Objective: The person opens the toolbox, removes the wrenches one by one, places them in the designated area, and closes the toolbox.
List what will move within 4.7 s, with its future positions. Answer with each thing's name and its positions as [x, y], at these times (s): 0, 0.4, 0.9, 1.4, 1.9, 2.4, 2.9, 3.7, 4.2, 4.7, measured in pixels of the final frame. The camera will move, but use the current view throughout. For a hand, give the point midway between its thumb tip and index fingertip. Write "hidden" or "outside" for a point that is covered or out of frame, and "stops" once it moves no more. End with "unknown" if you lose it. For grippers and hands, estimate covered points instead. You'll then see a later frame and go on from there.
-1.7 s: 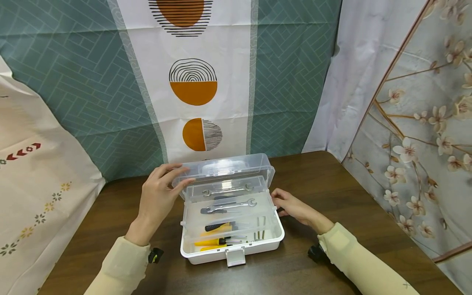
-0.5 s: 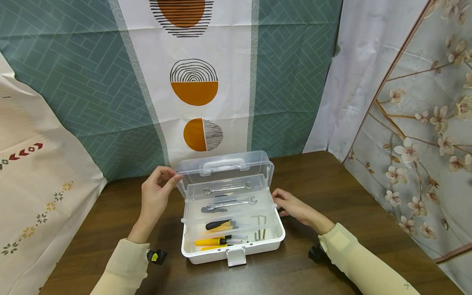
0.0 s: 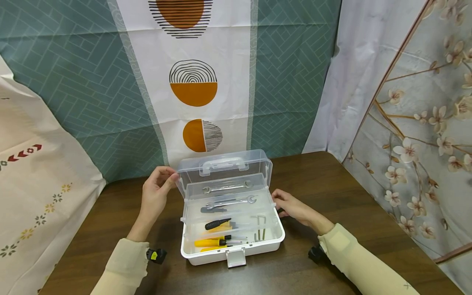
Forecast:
left hand: [174, 175] [174, 171] [176, 168] [178, 167] [179, 168] [180, 171] [182, 172] [185, 177] [188, 181] [188, 182]

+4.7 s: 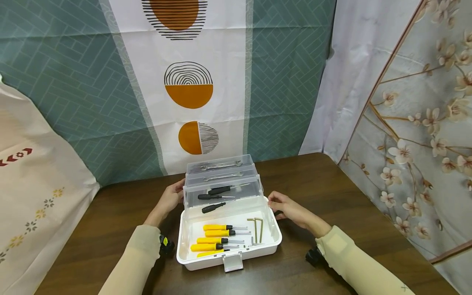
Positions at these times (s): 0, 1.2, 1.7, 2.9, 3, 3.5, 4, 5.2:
left hand: [183, 185] [182, 189] [180, 187] [191, 161] [193, 159] [207, 153] [214, 151] [223, 160]

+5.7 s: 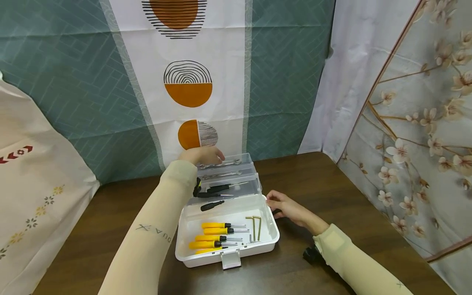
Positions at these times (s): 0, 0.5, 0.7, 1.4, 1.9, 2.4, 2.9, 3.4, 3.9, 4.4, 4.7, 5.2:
silver open-ended wrench: [221, 165] [221, 165] [221, 165] [221, 165] [221, 164] [221, 163] [220, 161] [219, 161] [219, 158] [215, 155] [211, 158] [202, 161]
left hand: [220, 162] [220, 162] [221, 162] [219, 165] [219, 166] [219, 165] [218, 163] [216, 162] [215, 158] [213, 157] [210, 158] [201, 161]

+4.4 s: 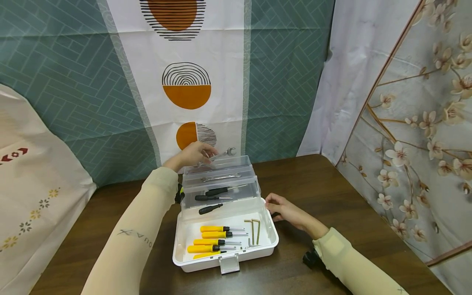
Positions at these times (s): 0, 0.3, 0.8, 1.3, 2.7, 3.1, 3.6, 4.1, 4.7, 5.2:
silver open-ended wrench: [214, 157] [209, 161] [201, 163] [180, 165] [144, 189] [139, 196] [138, 204] [135, 208] stops
left hand: [211, 159] [209, 161] [199, 164] [179, 166] [140, 191] [135, 198] [132, 206] stops

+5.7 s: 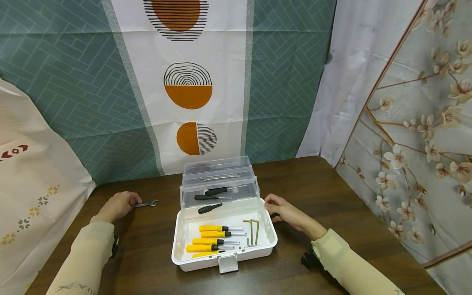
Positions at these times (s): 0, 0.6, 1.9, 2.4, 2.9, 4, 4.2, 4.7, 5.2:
left hand: [131, 206] [148, 191] [173, 173] [175, 171] [180, 168] [201, 166] [203, 166] [208, 169] [214, 170]

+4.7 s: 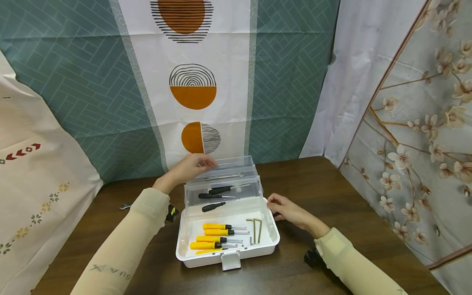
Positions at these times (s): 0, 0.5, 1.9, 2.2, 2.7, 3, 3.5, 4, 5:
silver open-ended wrench: [224, 176] [224, 176] [224, 176] [224, 176] [224, 176] [225, 177] [225, 177] [225, 175] [219, 166]
left hand: [212, 168] [217, 169] [223, 177] [223, 178] [221, 179] [221, 178] [222, 179] [222, 177] [221, 169]

